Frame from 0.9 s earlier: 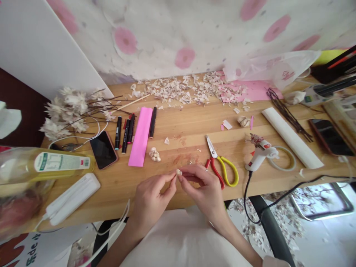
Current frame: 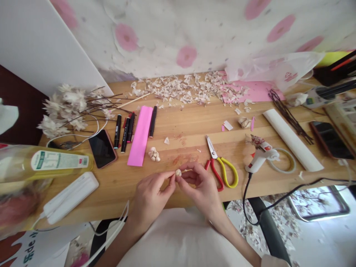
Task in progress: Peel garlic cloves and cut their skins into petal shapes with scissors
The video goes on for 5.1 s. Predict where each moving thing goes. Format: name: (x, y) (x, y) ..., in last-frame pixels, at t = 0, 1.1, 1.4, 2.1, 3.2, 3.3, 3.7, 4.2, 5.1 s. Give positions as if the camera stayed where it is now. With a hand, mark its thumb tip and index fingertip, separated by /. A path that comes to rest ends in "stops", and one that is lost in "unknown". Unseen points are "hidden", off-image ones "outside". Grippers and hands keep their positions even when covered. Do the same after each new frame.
left hand: (172, 176)/(176, 176) (172, 179)/(178, 176) (170, 179)/(176, 179) (165, 176)/(169, 175) (173, 177)/(178, 182) (177, 180)/(180, 179) (173, 181)/(179, 178) (172, 178)/(178, 177) (173, 175)/(179, 176)
right hand: (176, 176)/(179, 172) (178, 182)/(177, 176) (179, 184)/(176, 177) (180, 186)/(177, 178) (184, 185)/(182, 178) (184, 184)/(182, 176) (184, 184)/(180, 173) (179, 182)/(176, 171) (182, 180)/(178, 171)

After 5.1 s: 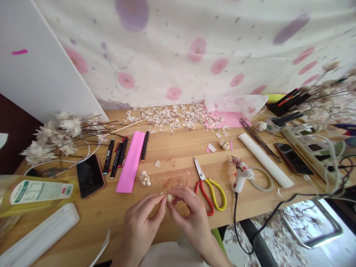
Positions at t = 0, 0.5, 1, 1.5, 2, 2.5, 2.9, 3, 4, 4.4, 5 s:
garlic clove: (170, 197) (176, 193) (181, 195) (182, 198) (178, 197) (177, 198) (176, 199) (176, 200) (175, 199) (176, 199) (179, 201)
left hand: (162, 199)/(167, 200) (153, 194)/(144, 211) (175, 202)/(177, 189) (176, 203)/(181, 193) (175, 201)/(180, 193) (172, 200)/(177, 194) (171, 202)/(177, 195) (171, 202)/(178, 196) (171, 202)/(176, 193) (170, 202)/(176, 194) (172, 204)/(179, 197)
right hand: (171, 204)/(167, 195) (179, 195)/(175, 186) (183, 199)/(180, 187) (182, 203)/(181, 195) (181, 198)/(180, 194) (180, 197)/(178, 194) (179, 198)/(178, 195) (179, 199)/(179, 196) (179, 200)/(178, 195) (179, 201)/(178, 195) (181, 202)/(180, 197)

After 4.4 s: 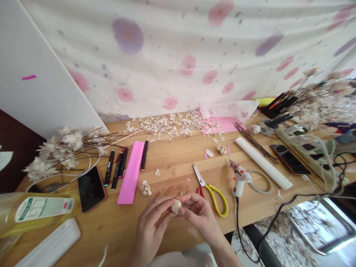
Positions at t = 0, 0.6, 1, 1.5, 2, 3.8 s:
garlic clove: (176, 207) (179, 209) (175, 207) (170, 204) (169, 206) (180, 205)
left hand: (171, 210)/(176, 202) (173, 212)/(179, 204) (173, 212)/(176, 202) (163, 208)/(170, 197) (164, 211)/(170, 200) (176, 207)/(179, 207)
right hand: (179, 209)/(178, 202) (181, 210)/(180, 204) (177, 211)/(177, 203) (170, 215)/(172, 201) (168, 211)/(165, 202) (307, 202)/(314, 201)

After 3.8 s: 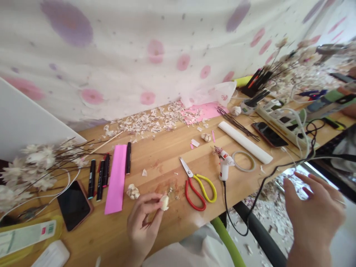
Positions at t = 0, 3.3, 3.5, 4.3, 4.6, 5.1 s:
garlic clove: (165, 202) (146, 224) (145, 218) (156, 215) (156, 210) (156, 209)
left hand: (161, 206)/(162, 206) (143, 236)/(150, 236) (143, 225)/(149, 225) (150, 215)/(157, 209) (150, 212)/(157, 205) (150, 210)/(156, 206)
right hand: (283, 174)/(289, 171) (143, 223)/(142, 220) (143, 220)/(138, 215) (156, 222)/(155, 211) (157, 217)/(156, 208) (159, 213)/(155, 208)

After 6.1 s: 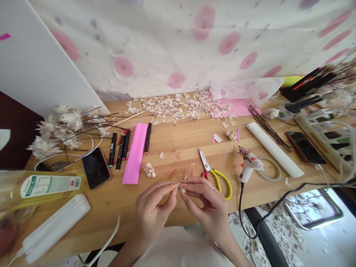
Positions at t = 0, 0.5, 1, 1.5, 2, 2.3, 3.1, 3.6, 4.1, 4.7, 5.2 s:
garlic clove: (182, 190) (185, 190) (183, 189) (182, 195) (183, 194) (182, 195) (179, 196) (176, 192) stops
left hand: (172, 188)/(180, 188) (168, 185)/(174, 186) (166, 184)/(170, 181) (173, 193)/(183, 190) (173, 195)/(182, 192) (172, 195)/(182, 192) (178, 201)/(180, 192) (172, 196)/(174, 189) (174, 194)/(174, 186) (174, 194)/(179, 196) (172, 193)/(178, 193)
right hand: (184, 196)/(182, 189) (187, 193)/(188, 189) (185, 194)/(184, 184) (183, 201)/(187, 182) (183, 200)/(188, 182) (182, 202)/(187, 184) (179, 205)/(187, 186) (179, 199)/(183, 188) (179, 193)/(184, 183) (177, 194)/(184, 182) (176, 195)/(182, 183)

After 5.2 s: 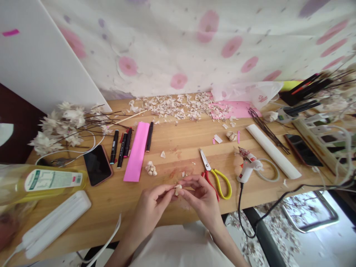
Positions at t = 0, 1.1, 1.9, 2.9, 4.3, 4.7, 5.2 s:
garlic clove: (178, 190) (178, 192) (180, 191) (180, 192) (193, 189) (191, 192) (188, 191)
left hand: (175, 190)/(180, 190) (171, 194)/(174, 197) (174, 191)/(176, 195) (173, 193)/(174, 205) (184, 188)/(193, 184) (183, 188)/(191, 189) (181, 190)/(188, 190)
right hand: (179, 192)/(185, 181) (175, 199)/(178, 189) (177, 197)/(181, 189) (178, 198)/(182, 190) (194, 192)/(190, 183) (191, 196)/(191, 188) (188, 200)/(191, 191)

